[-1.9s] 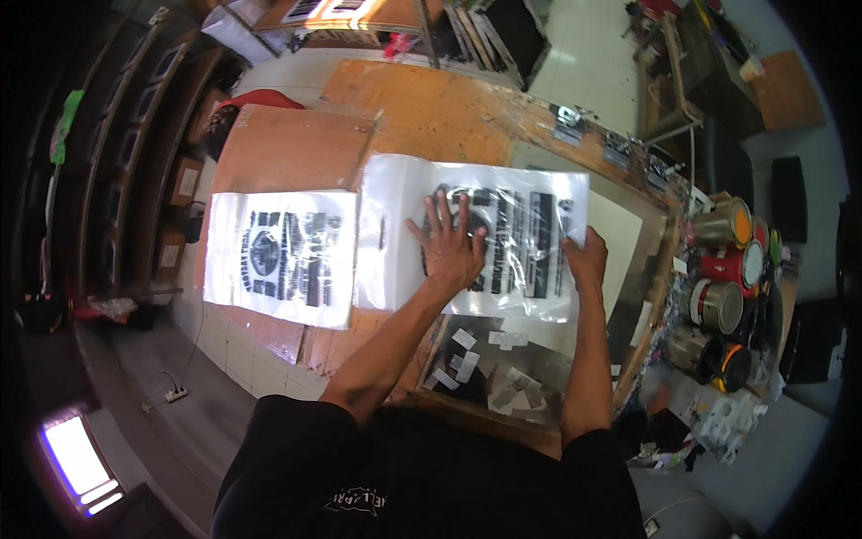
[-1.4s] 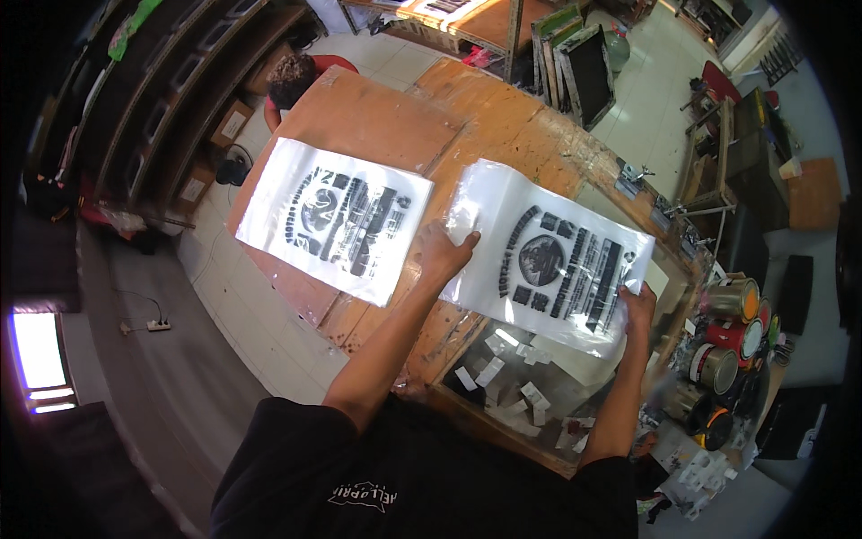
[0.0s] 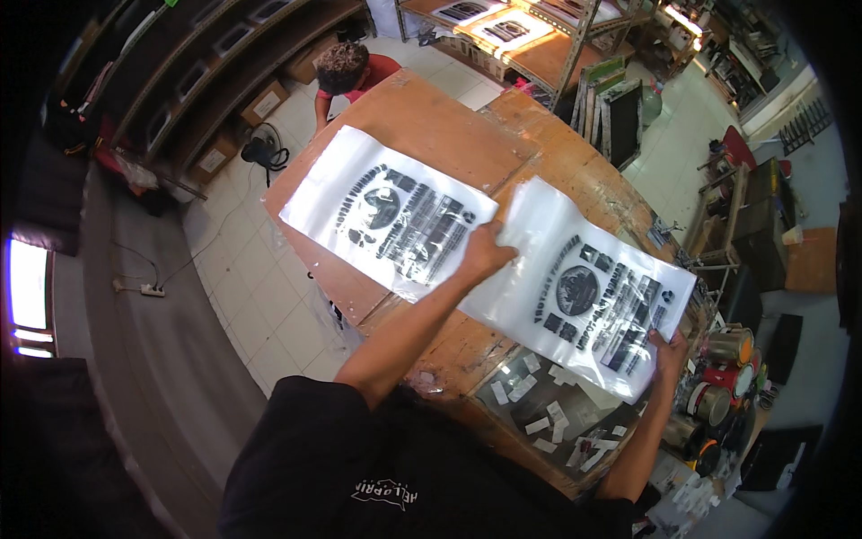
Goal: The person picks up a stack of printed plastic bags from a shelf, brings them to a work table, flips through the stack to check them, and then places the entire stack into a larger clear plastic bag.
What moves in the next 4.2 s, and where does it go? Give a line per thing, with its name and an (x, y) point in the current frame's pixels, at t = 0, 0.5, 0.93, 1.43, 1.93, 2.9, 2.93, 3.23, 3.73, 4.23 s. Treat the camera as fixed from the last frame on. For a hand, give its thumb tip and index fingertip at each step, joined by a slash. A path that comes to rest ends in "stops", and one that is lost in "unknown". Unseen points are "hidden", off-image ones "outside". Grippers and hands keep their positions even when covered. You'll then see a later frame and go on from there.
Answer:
stack of printed white plastic bags: (576, 288) (485, 258) (483, 264) (488, 264) (471, 255) stops
left hand: (513, 253)/(504, 238) (413, 220)/(410, 207) (414, 229)/(412, 216) (414, 231)/(412, 215) (343, 192)/(323, 174) (397, 222)/(397, 222) (398, 221)/(399, 223) (401, 219)/(406, 220) (411, 217)/(410, 217) (416, 216)/(414, 219)
right hand: (651, 334)/(657, 320) (571, 309)/(578, 298) (560, 318)/(570, 307) (559, 310)/(572, 301) (442, 260)/(460, 242) (421, 254)/(441, 244) (421, 254)/(441, 243) (420, 255)/(440, 243) (419, 254)/(440, 243) (426, 256)/(443, 245)

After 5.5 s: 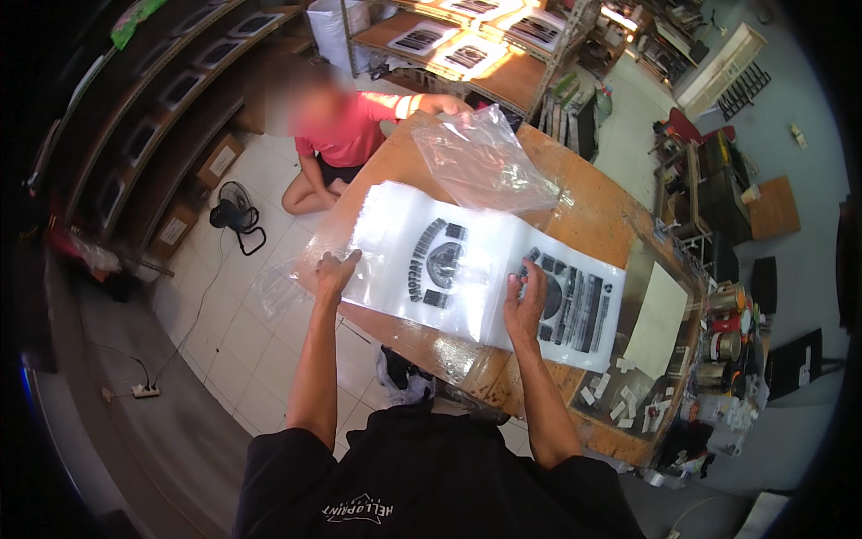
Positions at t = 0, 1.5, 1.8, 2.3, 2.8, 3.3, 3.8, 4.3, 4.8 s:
stack of printed white plastic bags: (539, 291) (539, 295) (539, 295) (543, 300) (556, 302) stops
stack of printed white plastic bags: (418, 256) (414, 256) (408, 245) (478, 248) (465, 264) (473, 268) (478, 267) (481, 277) (477, 274)
left hand: (358, 256)/(329, 256) (367, 248)/(364, 239) (387, 241)/(383, 231) (507, 288)/(501, 279) (504, 299)/(503, 285) (532, 309)/(524, 276) (519, 287)/(515, 269) (473, 274)/(435, 256) (471, 284)/(437, 256)
right hand: (512, 276)/(525, 262) (481, 295)/(494, 275) (476, 294)/(489, 275) (487, 291)/(490, 272) (583, 331)/(618, 321) (575, 330)/(605, 322) (584, 324)/(600, 324) (591, 325)/(600, 323) (586, 320)/(597, 319)

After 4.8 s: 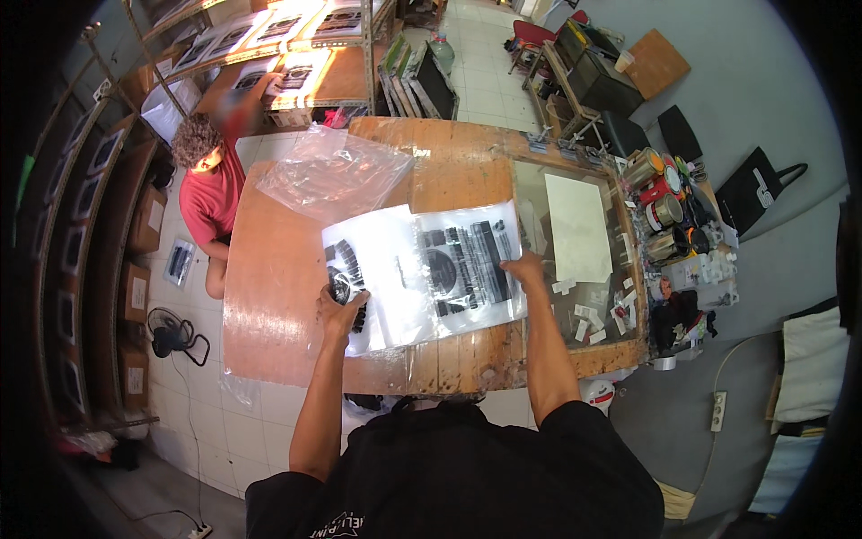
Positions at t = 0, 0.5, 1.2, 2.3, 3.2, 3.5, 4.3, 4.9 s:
stack of printed white plastic bags: (458, 272) (460, 270) (397, 269) (393, 273) (390, 279) (388, 281) (386, 280) (387, 295)
stack of printed white plastic bags: (377, 279) (377, 280) (345, 266) (350, 278) hidden hidden hidden hidden
left hand: (367, 297)/(329, 287) (363, 298)/(329, 289) (363, 293)/(331, 282) (349, 278)/(342, 284) (358, 286)/(341, 287) (357, 290)/(353, 284) (352, 294)/(349, 286) (358, 307)/(361, 302)
right hand: (499, 265)/(513, 257) (504, 265)/(509, 254) (358, 283)/(362, 261) (350, 297)/(362, 282) (412, 282)/(424, 267) (407, 287)/(413, 277) (401, 289)/(403, 278) (413, 301)/(412, 283)

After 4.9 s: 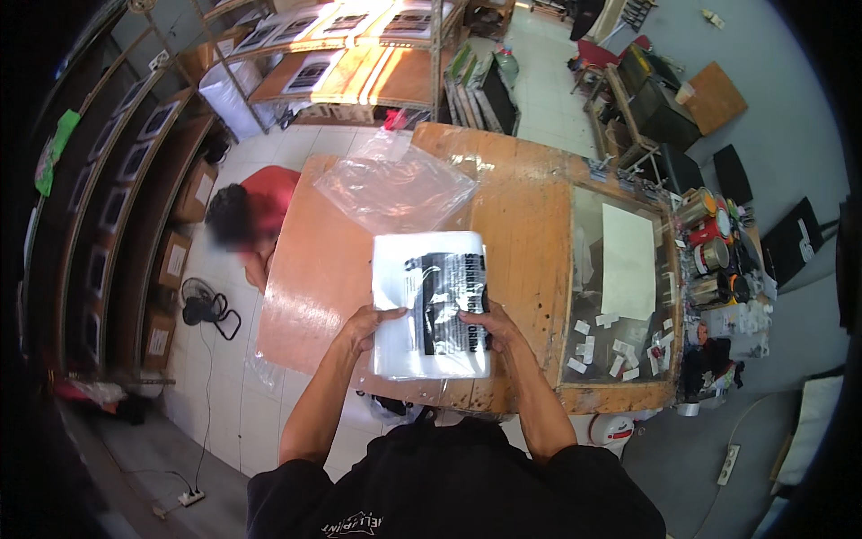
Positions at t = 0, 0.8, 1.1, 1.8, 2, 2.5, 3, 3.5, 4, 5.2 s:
stack of printed white plastic bags: (435, 305) (439, 348) (437, 333) (441, 359) (432, 318) (487, 349) (486, 351) (506, 332) (519, 347) (517, 318)
left hand: (405, 312)/(408, 307) (415, 362)/(407, 349) (412, 344)/(405, 330) (390, 384)/(383, 349) (403, 351)/(391, 331) (470, 366)/(462, 354) (451, 350)/(430, 346) (476, 352)/(456, 333) (477, 361)/(479, 347) (518, 313)/(477, 316)
right hand: (461, 314)/(461, 295) (461, 361)/(463, 346) (458, 345)/(462, 328) (488, 364)/(481, 345) (457, 351)/(457, 328) (511, 351)/(510, 329) (508, 356)/(510, 335) (531, 354)/(544, 328) (540, 375)/(549, 344) (521, 328)/(545, 312)

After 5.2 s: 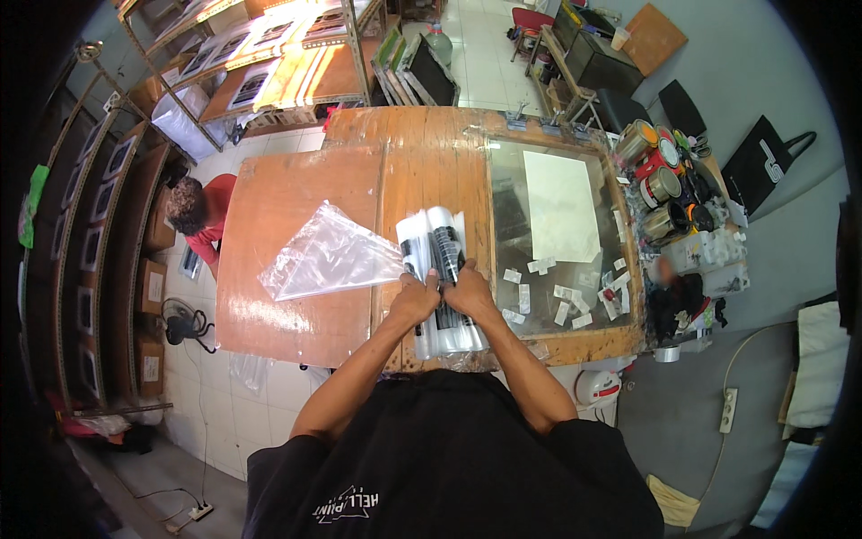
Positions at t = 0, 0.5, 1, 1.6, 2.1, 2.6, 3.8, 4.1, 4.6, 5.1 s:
stack of printed white plastic bags: (439, 276) (446, 280) (450, 283) (465, 281) (494, 291) (536, 320) (399, 316) (397, 318) (389, 318) (383, 305)
large clear plastic bag: (330, 256) (330, 256) (330, 256) (328, 254) (330, 264) (296, 245) (309, 269) (302, 267) (321, 248) (332, 244)
left hand: (435, 269)/(402, 280) (434, 250)/(453, 269) (448, 266)/(452, 270) (392, 263)/(367, 245) (351, 263)/(345, 257) (283, 276)/(286, 276) (356, 305)/(358, 301) (329, 285)/(332, 285) (374, 320)/(379, 303) (367, 300)/(346, 292)
right hand: (445, 285)/(471, 267) (424, 306)/(473, 266) (432, 306)/(477, 268) (468, 300)/(486, 271) (507, 299)/(497, 297) (552, 339)/(536, 323) (415, 332)/(403, 287) (411, 338)/(406, 288) (401, 344)/(403, 293) (386, 321)/(394, 277)

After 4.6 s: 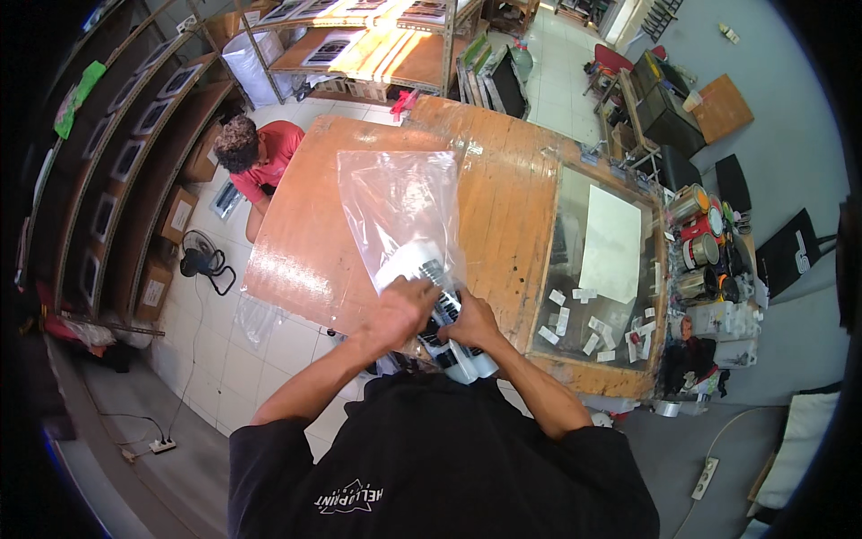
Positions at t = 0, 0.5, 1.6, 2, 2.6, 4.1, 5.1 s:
stack of printed white plastic bags: (436, 307) (433, 293) (410, 271) (409, 273) (403, 273) (413, 268) (418, 268)
large clear plastic bag: (401, 220) (404, 220) (382, 211) (381, 212) (379, 213) (385, 204) (392, 217)
left hand: (427, 305)/(437, 289) (420, 284)/(398, 271) (440, 305)/(364, 288) (408, 307)/(354, 292) (423, 311)/(366, 282) (379, 292)/(382, 294) (380, 282)/(366, 271)
right hand: (443, 335)/(456, 287) (433, 309)/(450, 269) (427, 278)/(433, 257) (424, 282)/(432, 255) (421, 282)/(436, 260) (443, 284)/(452, 262) (403, 306)/(395, 281)

